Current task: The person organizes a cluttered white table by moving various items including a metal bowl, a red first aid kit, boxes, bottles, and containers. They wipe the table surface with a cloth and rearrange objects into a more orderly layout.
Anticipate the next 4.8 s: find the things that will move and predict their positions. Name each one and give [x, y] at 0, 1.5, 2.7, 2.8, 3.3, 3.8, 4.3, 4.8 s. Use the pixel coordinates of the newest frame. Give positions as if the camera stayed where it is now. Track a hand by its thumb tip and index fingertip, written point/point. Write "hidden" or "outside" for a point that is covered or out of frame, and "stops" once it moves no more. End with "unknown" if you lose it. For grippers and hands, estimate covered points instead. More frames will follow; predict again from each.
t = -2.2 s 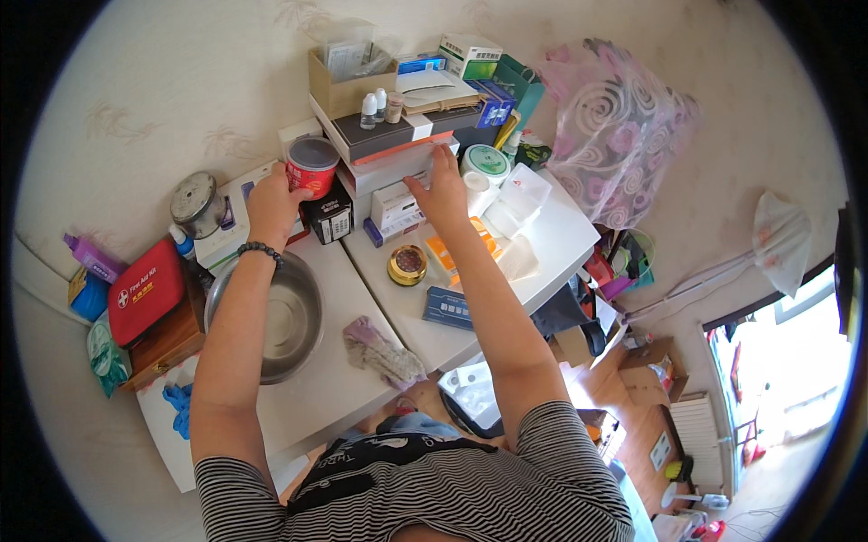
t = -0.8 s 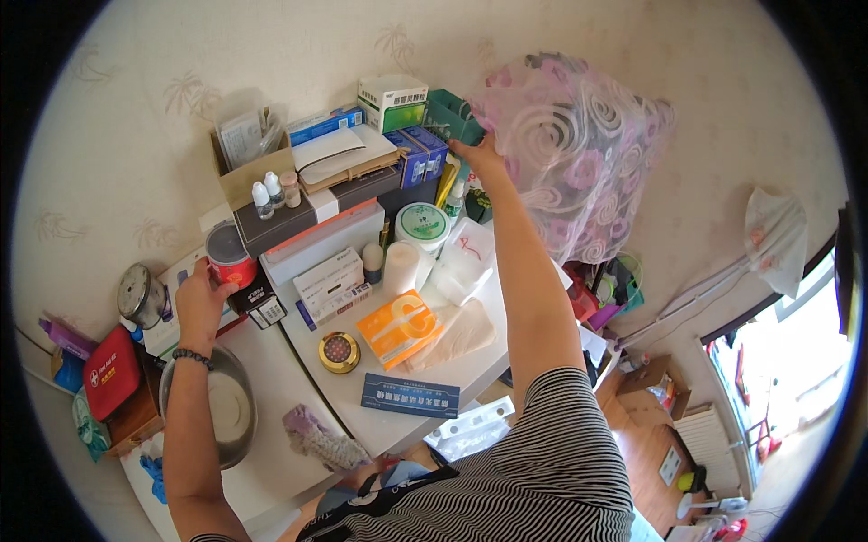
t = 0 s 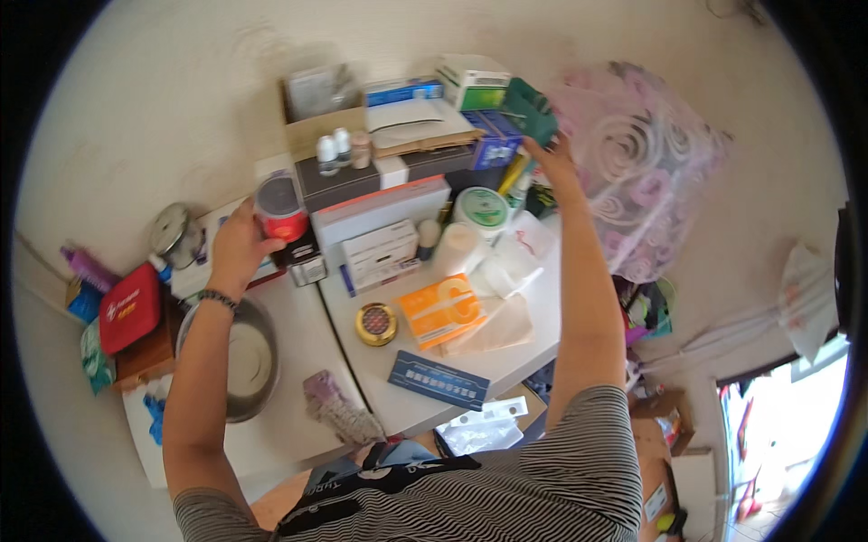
metal bowl: [233, 358] [233, 358] [249, 348] [246, 348] [205, 381] [159, 431] [158, 424] [204, 388]
small gold jar: [376, 322] [376, 322] [314, 310] [317, 310] [372, 303] stops
grey and purple cloth: [340, 409] [340, 409] [340, 409] [340, 409] [340, 409] [305, 335] [302, 354] [299, 373]
left hand: [276, 241]/[255, 205] [297, 259]/[252, 191] [216, 385]/[214, 364] [216, 386]/[219, 366] [174, 422]/[177, 402] [148, 480]/[144, 461] [150, 475]/[147, 458] [182, 432]/[183, 415]
right hand: [521, 138]/[552, 132] [383, 353]/[387, 311] [319, 332]/[312, 286] [324, 330]/[319, 284] [369, 323]/[372, 279] [256, 338]/[254, 305] [280, 439]/[244, 431] [290, 440]/[270, 427]

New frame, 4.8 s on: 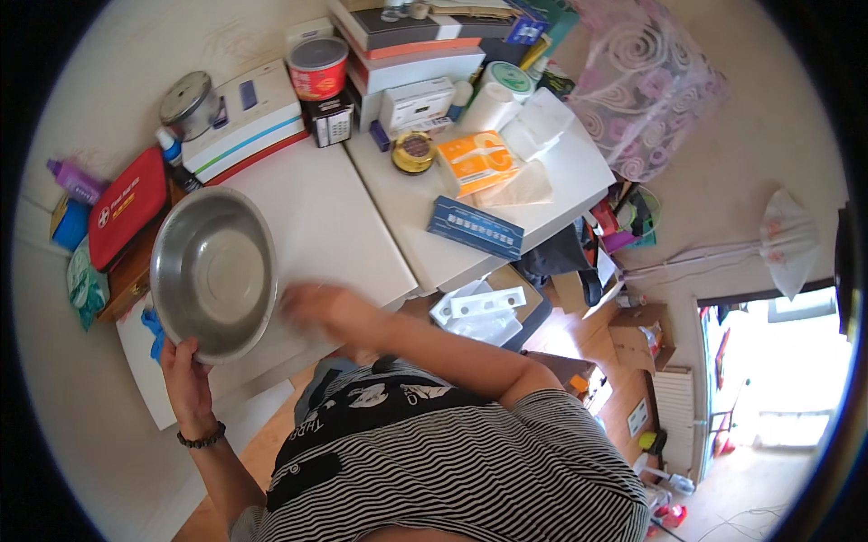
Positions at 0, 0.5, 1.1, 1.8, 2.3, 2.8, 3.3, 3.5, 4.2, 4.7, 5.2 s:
grey and purple cloth: [331, 231] [330, 252] stops
long dark blue box: [476, 228] [476, 228] [434, 185] [305, 169] [184, 175] [117, 143] [136, 143] [129, 149] stops
orange and white box: [477, 163] [477, 163] [477, 163] [477, 163] [477, 163] [477, 163] [477, 163] [477, 163] [477, 162] [588, 187] [589, 181]
left hand: [189, 337]/[189, 317] [197, 337]/[194, 316] [163, 322]/[136, 303] [294, 177]/[273, 142] [217, 193]/[203, 149] [114, 150]/[122, 133] [142, 163]/[153, 145] [134, 157]/[140, 144] [251, 260]/[267, 232] [437, 253]/[448, 231] [469, 197]/[473, 182]
right hand: [319, 315]/[297, 301] [361, 269]/[356, 232] [444, 228]/[448, 193] [330, 230]/[335, 189] [279, 238]/[278, 168] [300, 240]/[291, 207] [337, 252]/[329, 229] [347, 253]/[339, 231] [457, 191]/[500, 152] [567, 198]/[606, 189] [539, 165]/[568, 137]

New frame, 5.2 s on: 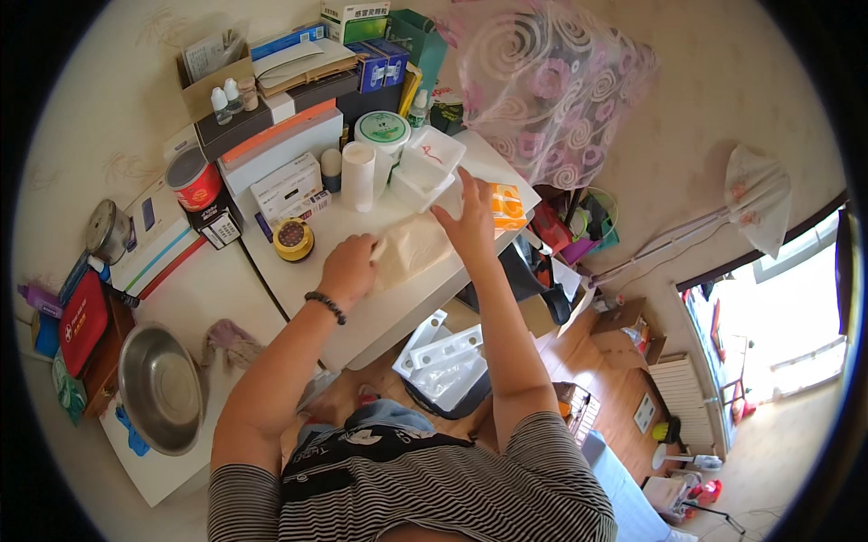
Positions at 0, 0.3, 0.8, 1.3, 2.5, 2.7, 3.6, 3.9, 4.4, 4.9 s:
folded beige plastic bag: [411, 248] [373, 271] [362, 275] stops
white plastic container with red string: [430, 160] [441, 158] [433, 165] [443, 166] [443, 165] [449, 163] [301, 221] [296, 231] [308, 257] [336, 263]
small white box: [179, 144] [179, 144] [179, 144] [179, 144] [179, 144] [193, 147] [192, 291] [192, 298] [186, 295] [186, 295]
black box with white label: [217, 224] [217, 224] [217, 224] [217, 224] [217, 224] [217, 224] [217, 224] [217, 224] [211, 202] [218, 201]
left hand: [369, 263]/[371, 247] [337, 290]/[329, 257] [337, 316]/[325, 275] [270, 282]/[253, 243] [175, 182]/[155, 151] [187, 158]/[180, 134] [188, 293]/[178, 268] [187, 303]/[180, 268] [211, 226]/[228, 195] [211, 221]/[232, 192]
right hand: [436, 210]/[459, 171] [443, 182]/[451, 162] [438, 192]/[442, 174] [430, 191]/[472, 158] [430, 198]/[464, 174] [431, 194]/[465, 173] [303, 286]/[338, 220] [290, 290]/[335, 226] [304, 312]/[349, 250] [325, 319]/[371, 257]

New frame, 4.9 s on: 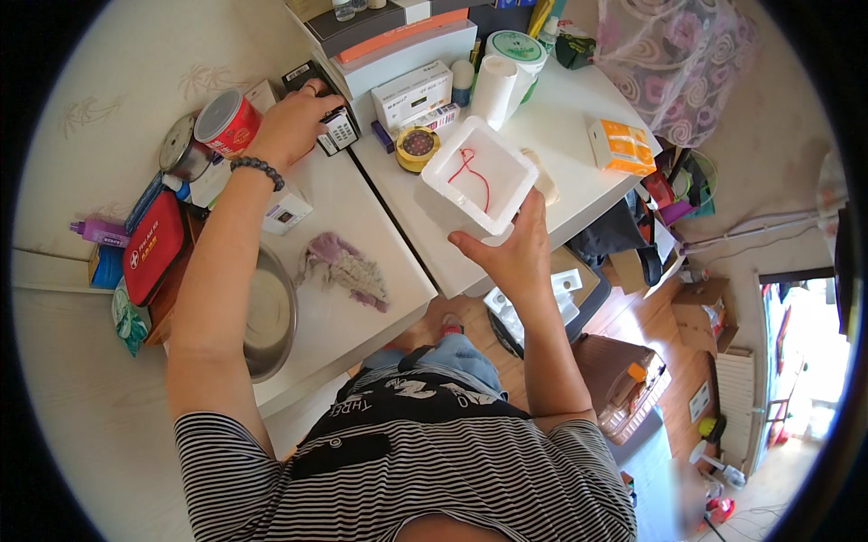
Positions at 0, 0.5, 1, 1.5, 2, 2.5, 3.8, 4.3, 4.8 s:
white plastic container with red string: [479, 175] [331, 113] [302, 70] [301, 60] [297, 63] [287, 70] [228, 57] [210, 79] [232, 71]
black box with white label: [325, 110] [289, 70] [297, 101] [305, 126] [338, 118] [342, 118] [317, 132] stops
left hand: [316, 130]/[342, 101] [308, 150]/[295, 85] [274, 87]/[280, 60] [277, 74]/[289, 62] [275, 89]/[284, 74] [263, 102]/[271, 80] [207, 95]/[209, 80] [193, 120]/[196, 102] [214, 108]/[216, 93]
right hand: [453, 236]/[511, 175] [324, 179]/[388, 109] [281, 125]/[347, 71] [311, 130]/[329, 104] [300, 147]/[309, 121] [294, 150]/[311, 138] [300, 93]/[292, 89] [305, 82]/[296, 80] [317, 101]/[308, 81]

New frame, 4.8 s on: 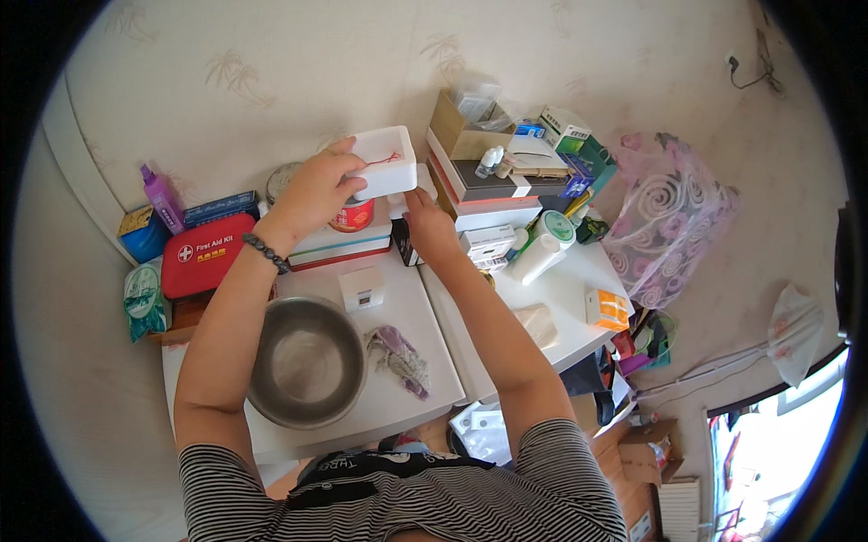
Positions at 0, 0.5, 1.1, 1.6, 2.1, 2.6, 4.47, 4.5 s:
white plastic container with red string: [381, 161] [403, 167] stops
left hand: [358, 184]/[361, 171] [395, 188]/[390, 171] [392, 200]/[400, 164] [425, 215]/[429, 207] [429, 218]/[439, 206] [429, 220]/[437, 203] [398, 196]/[418, 157] [399, 197]/[419, 156]
right hand: [410, 216]/[410, 196] [430, 246]/[436, 223] [395, 233]/[415, 201] [488, 275]/[495, 256] [558, 299]/[561, 290] [557, 254]/[564, 247] [516, 332]/[518, 315] [513, 333]/[516, 316]

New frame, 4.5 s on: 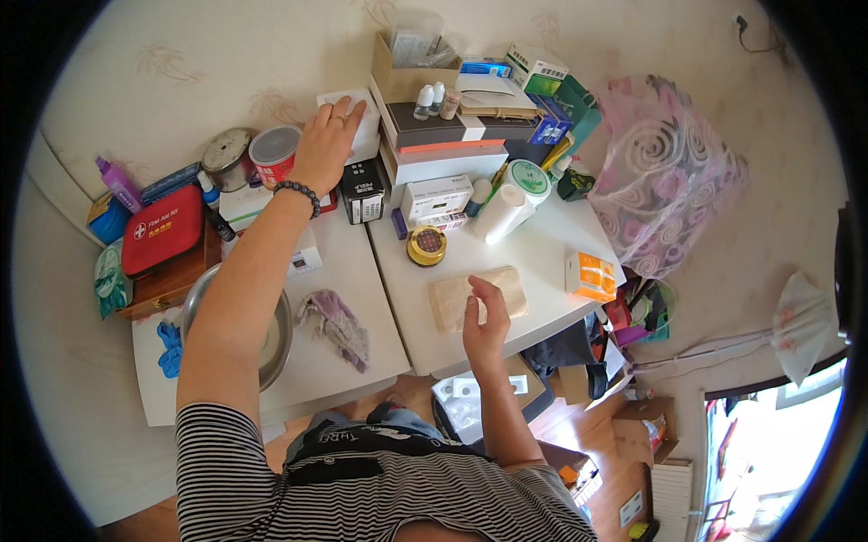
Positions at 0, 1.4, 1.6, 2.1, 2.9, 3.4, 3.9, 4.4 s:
small gold jar: [427, 245] [360, 165] stops
orange and white box: [591, 276] [591, 276] [591, 276] [591, 276] [591, 276] [591, 276] [590, 275] [588, 237]
tall white bottle: [500, 214] [500, 214] [500, 214] [500, 210] [552, 184] stops
left hand: [345, 150]/[362, 104] [335, 166]/[342, 156] [330, 172]/[337, 155] [285, 277]/[299, 228] [297, 321]/[298, 283] [340, 332]/[355, 296] [405, 353]/[418, 327] [399, 349]/[409, 323]
right hand: [473, 299]/[476, 279] [410, 249]/[426, 221] [480, 251]/[510, 233] [481, 230]/[510, 222] [531, 203]/[549, 195] [490, 308]/[496, 268] [567, 291]/[595, 258] [576, 257]/[605, 230]

